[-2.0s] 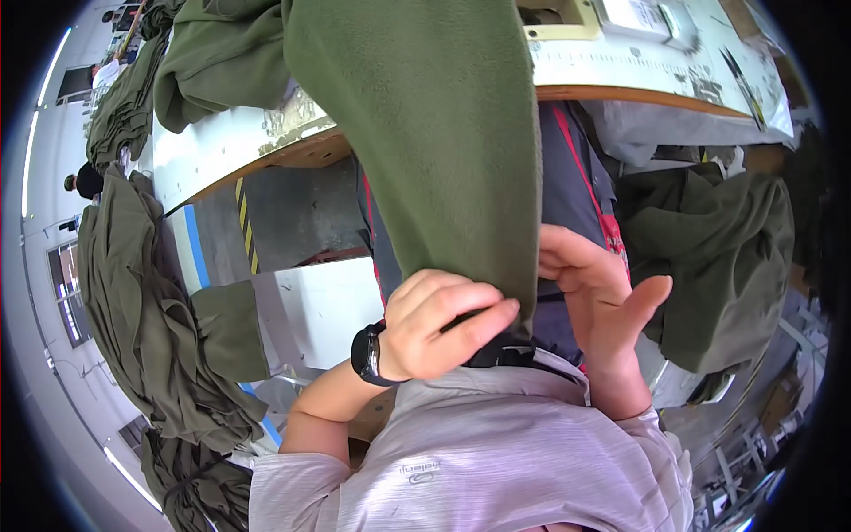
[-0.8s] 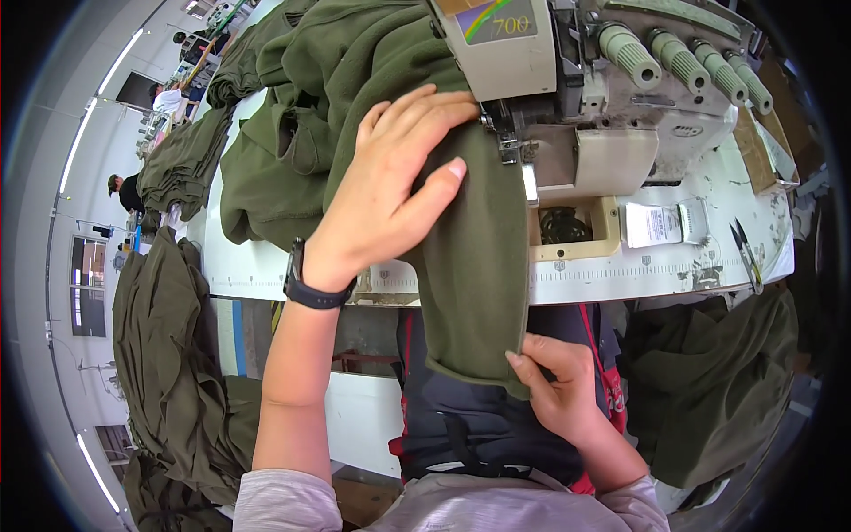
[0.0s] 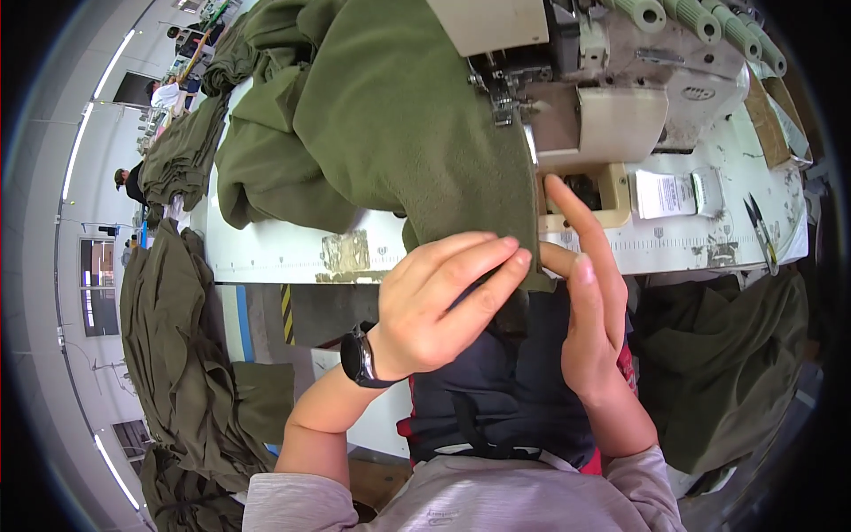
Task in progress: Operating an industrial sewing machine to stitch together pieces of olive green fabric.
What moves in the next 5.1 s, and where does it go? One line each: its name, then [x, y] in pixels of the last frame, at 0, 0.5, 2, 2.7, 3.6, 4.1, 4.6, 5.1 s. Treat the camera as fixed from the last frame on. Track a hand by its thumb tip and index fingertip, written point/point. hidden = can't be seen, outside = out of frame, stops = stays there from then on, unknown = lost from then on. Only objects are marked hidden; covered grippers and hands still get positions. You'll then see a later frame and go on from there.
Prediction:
olive green fleece garment: [379, 133] [391, 144] [342, 107] [343, 105] [300, 107] [299, 138] [348, 152] [370, 182]
metal thread snips: [762, 233] [762, 233] [762, 233] [762, 233] [761, 225] [532, 170] [715, 182] [752, 166]
left hand: [494, 281]/[523, 257] [506, 294]/[523, 275] [497, 187]/[511, 164] [486, 185]/[492, 172] [482, 139]/[470, 80] [461, 210]/[421, 146] [512, 370]/[539, 349] [246, 150]/[252, 163]
right hand: [575, 252]/[562, 191] [630, 286]/[556, 213] [550, 177]/[536, 165] [538, 161]/[531, 139] [766, 233]/[772, 218] [545, 169]/[530, 126] [709, 182]/[716, 152] [750, 161]/[750, 150]

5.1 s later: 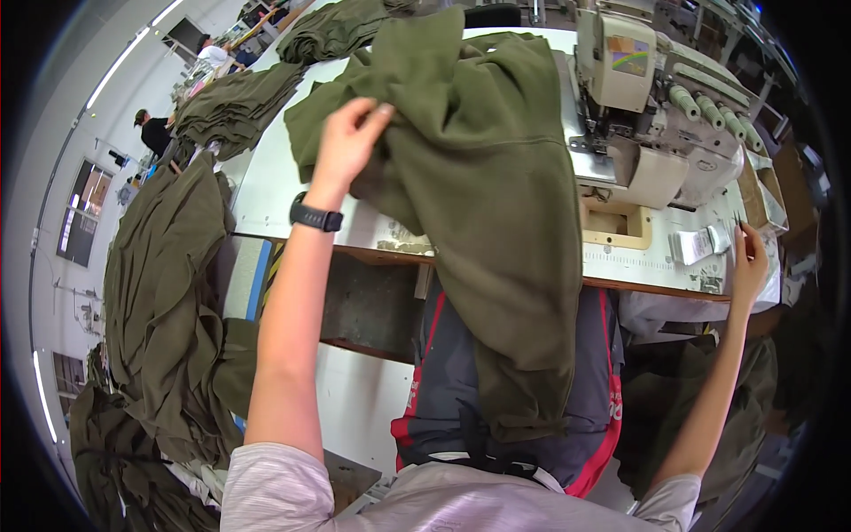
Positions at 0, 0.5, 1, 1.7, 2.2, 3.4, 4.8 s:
olive green fleece garment: [465, 173] [454, 216] [459, 244] [472, 277] [471, 282] hidden hidden
olive green fleece garment: hidden hidden hidden hidden hidden [151, 316] [270, 350]
metal thread snips: [742, 237] [749, 257] stops
left hand: [372, 102]/[365, 118] [510, 438]/[494, 425] [458, 296]/[473, 282] [437, 348]/[436, 324] [380, 321]/[372, 301] [274, 182]/[256, 169] [126, 279]/[148, 285]
right hand: [741, 231]/[742, 224] [536, 347]/[517, 336] [465, 433]/[449, 404] [693, 328]/[684, 308] [550, 455]/[565, 411] [668, 409]/[676, 383] [604, 174]/[599, 148]

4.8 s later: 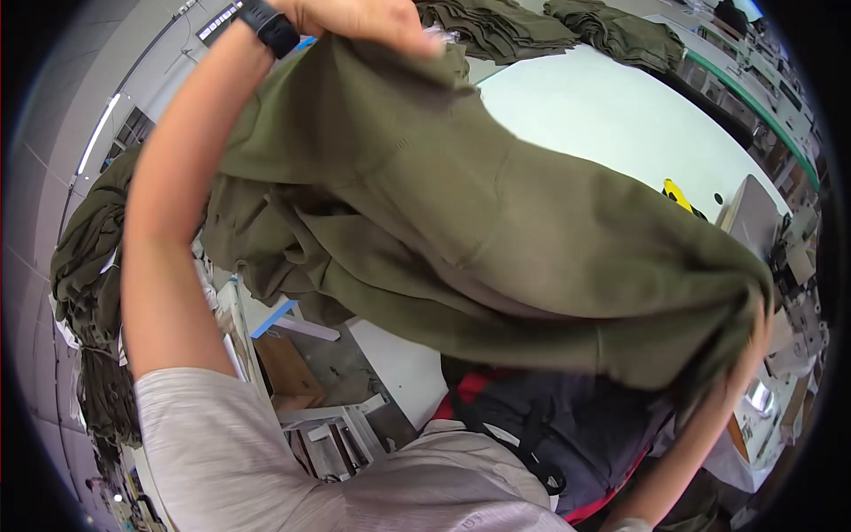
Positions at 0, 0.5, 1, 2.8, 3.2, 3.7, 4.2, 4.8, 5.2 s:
olive green fleece garment: [479, 233] [618, 245] [627, 215] [618, 403] [649, 351] [655, 336] [648, 338] [641, 339] [636, 346]
right hand: [759, 304]/[763, 286] [667, 371]/[645, 355] [721, 431]/[720, 414] unknown

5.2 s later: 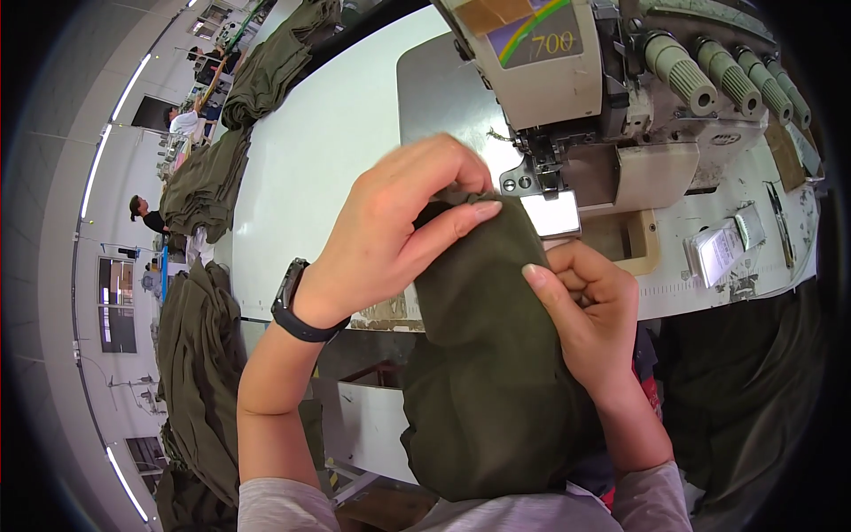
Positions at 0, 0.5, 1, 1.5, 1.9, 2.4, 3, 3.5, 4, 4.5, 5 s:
olive green fleece garment: [489, 366] [490, 367] [494, 363] [490, 341] [489, 355] [482, 344] [487, 431] [478, 434] [477, 500] [480, 515] [480, 499]
left hand: [482, 204]/[467, 191] [490, 198]/[471, 186] [510, 204]/[494, 190] [501, 172]/[490, 144] [509, 261]/[538, 213] [486, 144]/[488, 102] outside [472, 486]/[463, 485] outside outside outside
right hand: [530, 274]/[538, 278] [547, 289]/[533, 231] [572, 292]/[560, 213] [553, 297]/[566, 255] [534, 384]/[531, 382] [544, 276]/[516, 295] outside [491, 462]/[499, 453] outside outside [538, 524]/[545, 511]

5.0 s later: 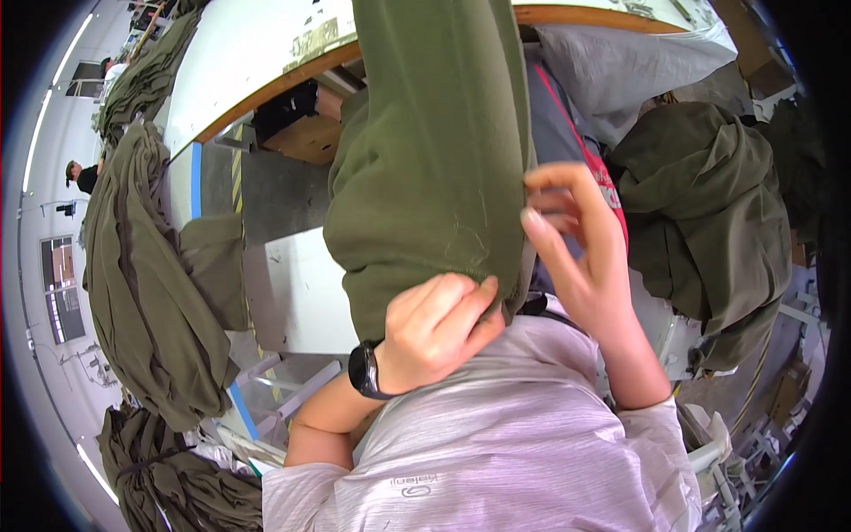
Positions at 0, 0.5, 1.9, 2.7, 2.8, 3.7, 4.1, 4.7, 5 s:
olive green fleece garment: [432, 186] [441, 110] [412, 6] outside outside [422, 57] [416, 56] [410, 27] [414, 20]
left hand: [491, 300]/[492, 288] [502, 301]/[504, 277] outside outside outside [447, 104]/[441, 85] [471, 112]/[464, 85] [316, 1]/[326, 3] outside
right hand: [529, 216]/[530, 183] [526, 62]/[526, 65] [467, 88]/[461, 79] outside outside [507, 97]/[500, 77] [488, 109]/[484, 79] [473, 93]/[503, 101] [473, 112]/[501, 116]

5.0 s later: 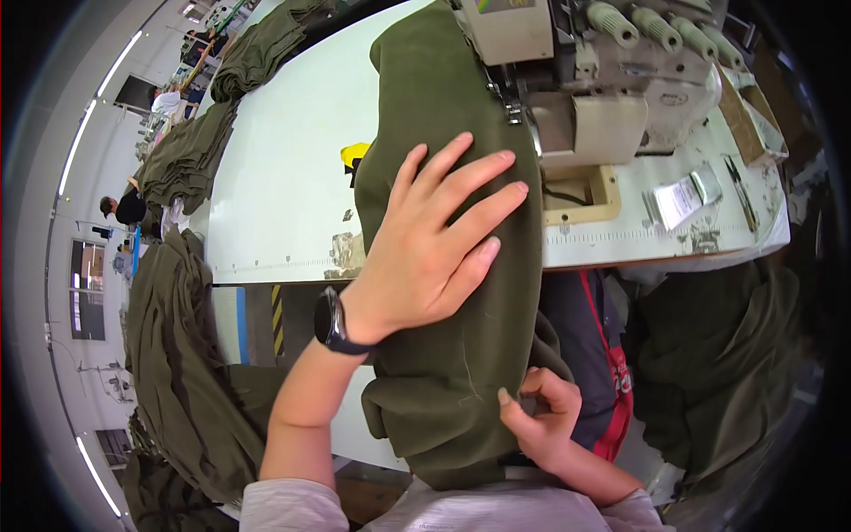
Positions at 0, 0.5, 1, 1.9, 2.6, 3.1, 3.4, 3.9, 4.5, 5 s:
olive green fleece garment: [459, 313] [458, 236] [443, 209] [427, 272] [427, 186] [358, 213] [475, 187] [409, 128] [402, 132] [424, 118]
left hand: [486, 245]/[516, 191] [459, 143]/[481, 100] [459, 84]/[454, 51] [197, 261]/[183, 241] [334, 188]/[319, 157] [257, 58]/[246, 51] [436, 102]/[447, 64] [453, 174]/[493, 146] [447, 189]/[492, 154] [463, 180]/[482, 155]
right hand: [501, 394]/[523, 402] [512, 331]/[540, 339] [515, 229]/[543, 240] [641, 417]/[659, 385] [514, 266]/[532, 239] [470, 398]/[478, 380] [538, 313]/[558, 288] [488, 296]/[507, 276] [532, 281]/[547, 256] [522, 224]/[534, 220]

